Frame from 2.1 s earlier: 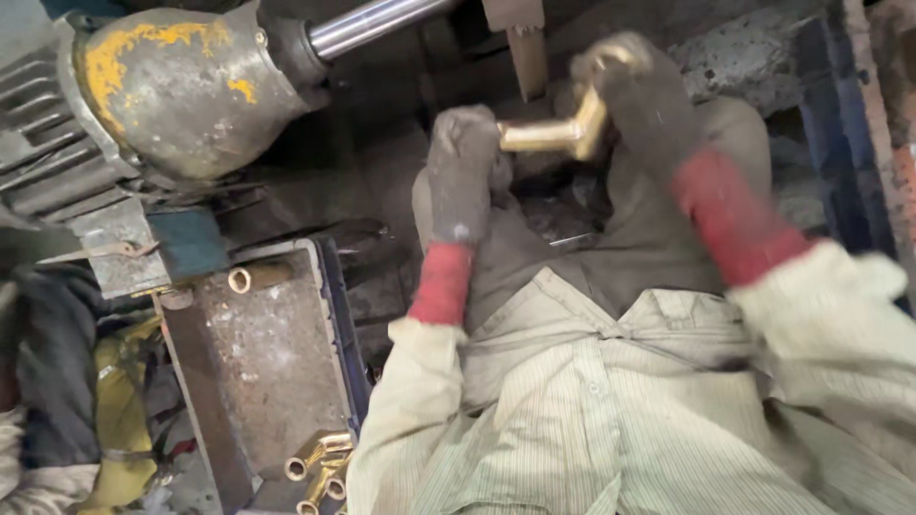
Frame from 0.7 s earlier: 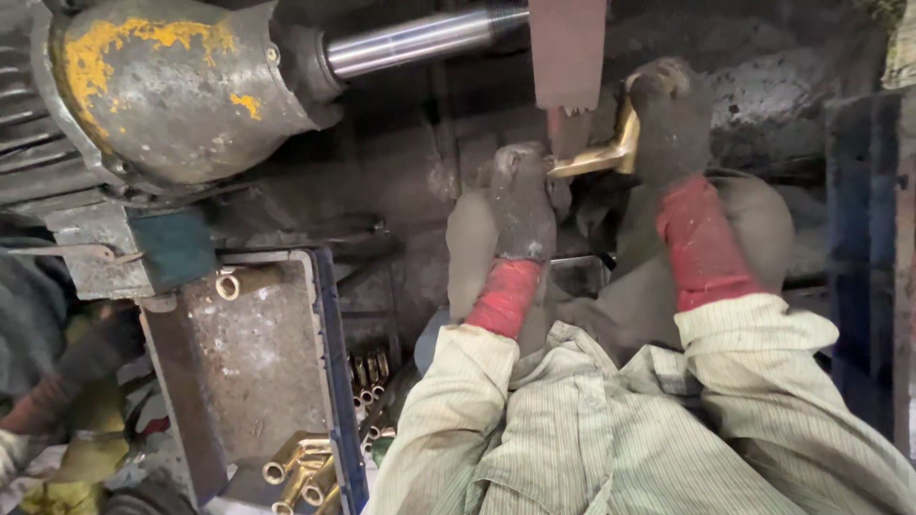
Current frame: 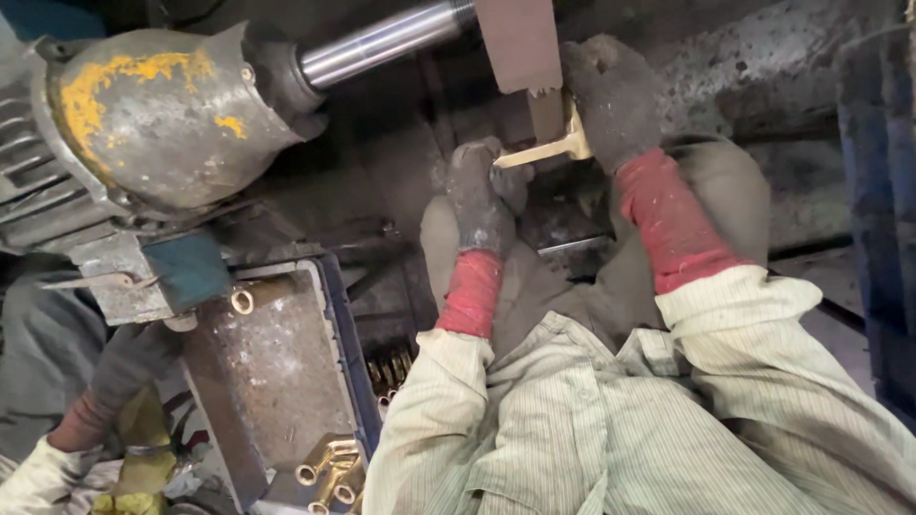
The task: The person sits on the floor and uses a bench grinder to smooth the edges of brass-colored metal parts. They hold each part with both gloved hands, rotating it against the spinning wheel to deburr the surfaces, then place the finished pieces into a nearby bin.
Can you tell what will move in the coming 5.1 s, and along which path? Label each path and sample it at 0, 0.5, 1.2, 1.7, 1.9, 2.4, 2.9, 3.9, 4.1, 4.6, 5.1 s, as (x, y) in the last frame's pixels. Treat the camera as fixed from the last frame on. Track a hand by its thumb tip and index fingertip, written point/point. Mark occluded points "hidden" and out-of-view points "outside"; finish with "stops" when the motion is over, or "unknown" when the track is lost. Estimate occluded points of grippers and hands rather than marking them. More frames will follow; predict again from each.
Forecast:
brass faucet body: (561, 145) (584, 138) (620, 124) (598, 137) (580, 131) (568, 142) (627, 229) (677, 366) (688, 374) (678, 378) (669, 375)
gray rag: hidden hidden hidden hidden hidden hidden (534, 227) (580, 278) (589, 278) (582, 284) (566, 296)
left hand: (488, 151)/(492, 145) (507, 156)/(504, 146) (537, 139)/(538, 130) (525, 129)/(534, 126) (505, 124)/(515, 122) (489, 138)/(498, 137) (508, 172)/(534, 163) (599, 242)/(630, 212) (613, 243)/(647, 214) (613, 239)/(648, 225) (589, 262)/(615, 242)
right hand: (565, 49)/(572, 68) (619, 58)/(609, 56) (638, 28)/(630, 38) (621, 42)/(612, 50) (578, 52)/(569, 20) (566, 69)/(564, 24) (651, 231)/(648, 208) (691, 416)/(704, 375) (696, 427)/(714, 387) (695, 435)/(715, 393) (696, 427)/(722, 379)

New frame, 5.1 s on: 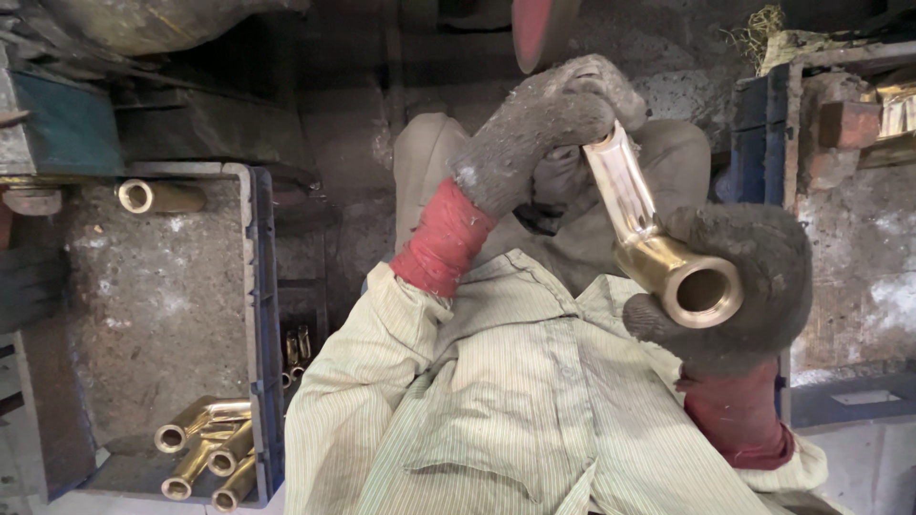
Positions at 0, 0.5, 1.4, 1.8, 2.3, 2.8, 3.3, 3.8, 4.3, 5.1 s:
brass faucet body: (650, 243) (559, 92) (615, 200) (634, 249) (627, 241) (639, 255) (636, 262) (636, 213) (635, 224) (571, 118)
small maroon rag: hidden hidden hidden hidden hidden hidden hidden (669, 291) (672, 274) (589, 151)
gray rag: (561, 175) (502, 107) (526, 174) (540, 204) (528, 202) (545, 195) (565, 186) (540, 186) (545, 188) (536, 110)
left hand: (600, 124)/(612, 126) (487, 44)/(504, 55) (518, 112)/(541, 103) (545, 141)/(571, 116) (527, 146)/(549, 128) (556, 132)/(589, 116) (607, 121)/(632, 117) (536, 109)/(562, 90) (542, 166)/(559, 153) (526, 61)/(567, 65)
right hand: (668, 291)/(695, 244) (597, 19)/(580, 19) (605, 220)/(666, 169) (596, 306)/(674, 229) (595, 297)/(663, 217) (607, 303)/(676, 229) (615, 300)/(686, 238) (653, 229)/(704, 195) (672, 200)/(641, 180) (624, 59)/(605, 87)

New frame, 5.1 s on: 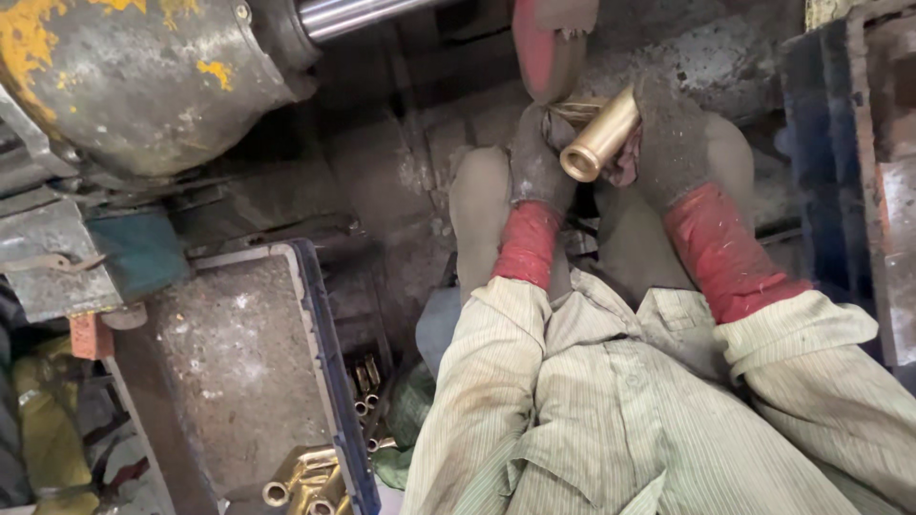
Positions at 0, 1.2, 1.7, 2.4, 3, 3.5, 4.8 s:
brass faucet body: (597, 132) (656, 214) (685, 235) (678, 228) (617, 140) (596, 135) (647, 315)
small maroon rag: (623, 162) hidden hidden hidden (646, 180) (620, 176) (663, 358)
gray rag: (558, 132) (560, 227) (586, 256) (578, 253) (558, 163) (558, 141) (619, 255)
left hand: (538, 84)/(583, 79) (534, 214)/(554, 179) (558, 249)/(564, 199) (548, 241)/(552, 197) (525, 109)/(544, 107) (524, 93)/(550, 115) (641, 204)/(669, 182)
right hand: (646, 61)/(630, 91) (681, 158)/(666, 163) (737, 159)/(709, 164) (701, 171)/(700, 153) (650, 96)/(636, 110) (597, 153)/(611, 90) (672, 337)/(673, 318)

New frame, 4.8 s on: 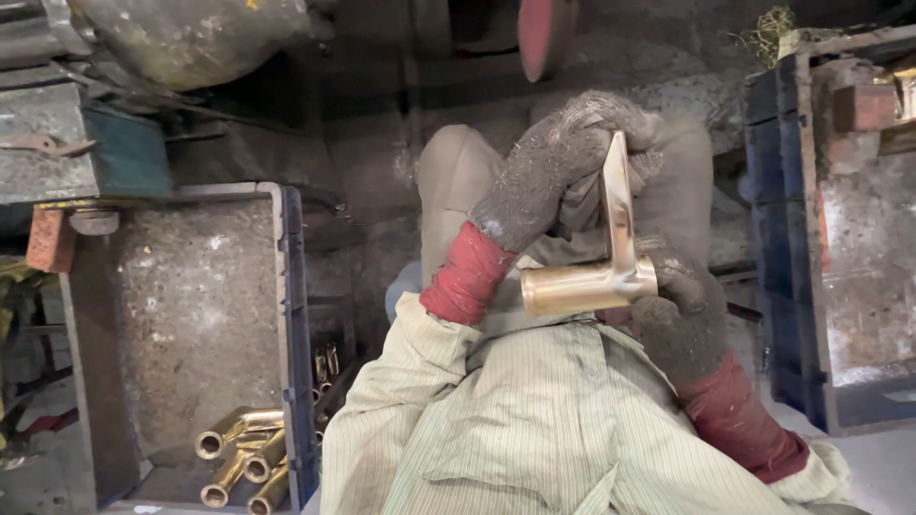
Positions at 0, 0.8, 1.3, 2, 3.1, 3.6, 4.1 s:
brass faucet body: (607, 263) (619, 260) (632, 254) (684, 217) (653, 247) (637, 246) (636, 247)
small maroon rag: (618, 315) (631, 313) (644, 310) (690, 285) (664, 343) (653, 352) (653, 346)
gray rag: (587, 197) (596, 192) (592, 189) (570, 219) (557, 192) (553, 189) (548, 187)
left hand: (610, 143)/(635, 134) (622, 128)/(643, 124) (609, 126)/(633, 116) (572, 159)/(602, 154) (589, 123)/(619, 126) (574, 132)/(606, 146) (569, 152)/(586, 134)
right hand: (628, 294)/(630, 277) (650, 299)/(628, 277) (656, 293)/(640, 272) (681, 248)/(647, 242) (655, 292)/(638, 280) (656, 275)/(630, 274) (656, 264)/(620, 273)

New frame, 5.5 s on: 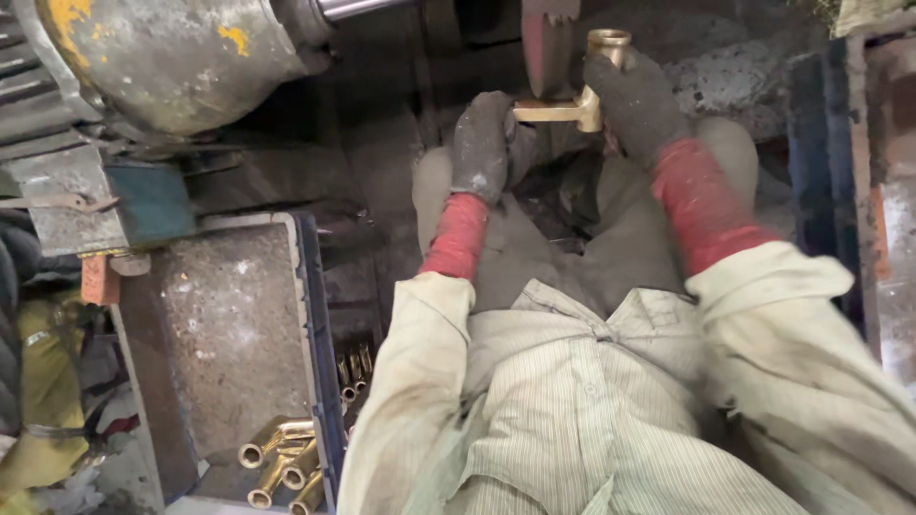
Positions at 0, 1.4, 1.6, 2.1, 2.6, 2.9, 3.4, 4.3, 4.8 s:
brass faucet body: (582, 103) (656, 266) (655, 267) (659, 255) (662, 266) (661, 265) (598, 239) (579, 98) (587, 76)
reddish-brown polishing compound bar: outside outside outside outside outside outside outside (562, 140) (556, 111)
small maroon rag: hidden hidden hidden hidden hidden hidden (750, 218) (551, 206) (547, 176)
gray rag: (520, 143) (546, 226) (548, 225) (551, 227) (561, 219) (560, 227) (531, 239) (523, 148) (524, 136)
left hand: (500, 80)/(512, 110) (535, 161)/(580, 167) (541, 162)/(585, 161) (550, 167)/(589, 158) (567, 151)/(606, 149) (566, 162)/(606, 160) (519, 184)/(544, 170) (505, 90)/(515, 95) (511, 84)/(516, 90)
right hand: (586, 62)/(583, 66) (638, 287)/(709, 228) (639, 295)/(709, 236) (643, 294)/(706, 230) (646, 309)/(703, 239) (643, 310)/(696, 238) (775, 185)/(840, 151) (553, 165)/(563, 144) (552, 127)/(559, 119)

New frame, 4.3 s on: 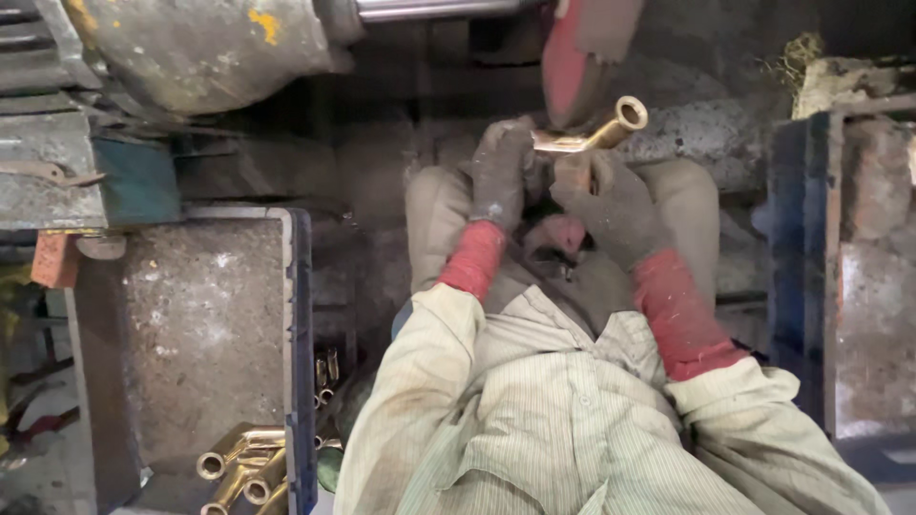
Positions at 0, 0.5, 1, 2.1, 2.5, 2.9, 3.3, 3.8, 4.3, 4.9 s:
brass faucet body: (594, 134) (603, 115) (611, 216) (627, 306) (563, 238) (561, 267) (585, 313) (602, 309) (528, 160) (535, 140)
reddish-brown polishing compound bar: (575, 172) (570, 144) (865, 203) (900, 201) (900, 201) (900, 201) (900, 201) (900, 201) hidden hidden
small maroon rag: (558, 233) (554, 203) (770, 235) hidden hidden (614, 295) (643, 306) (691, 324) (597, 184) (585, 158)
gray rag: (535, 175) (536, 163) (532, 224) (575, 251) hidden hidden hidden hidden hidden hidden
left hand: (525, 118)/(533, 123) (530, 112)/(533, 119) (537, 183)/(548, 181) (614, 207)/(620, 210) (587, 293)/(563, 263) (568, 307)/(549, 257) (563, 362)/(569, 290) (576, 340)/(584, 285) (526, 145)/(517, 140) (528, 97)/(528, 103)
right hand: (565, 195)/(574, 176) (565, 158)/(570, 151) (825, 204)/(865, 212) (631, 328)/(649, 293) (580, 252)/(598, 253) (628, 249)/(630, 225) (655, 218)/(678, 201) (664, 277)/(651, 230) (592, 131)/(582, 129) (623, 87)/(605, 82)

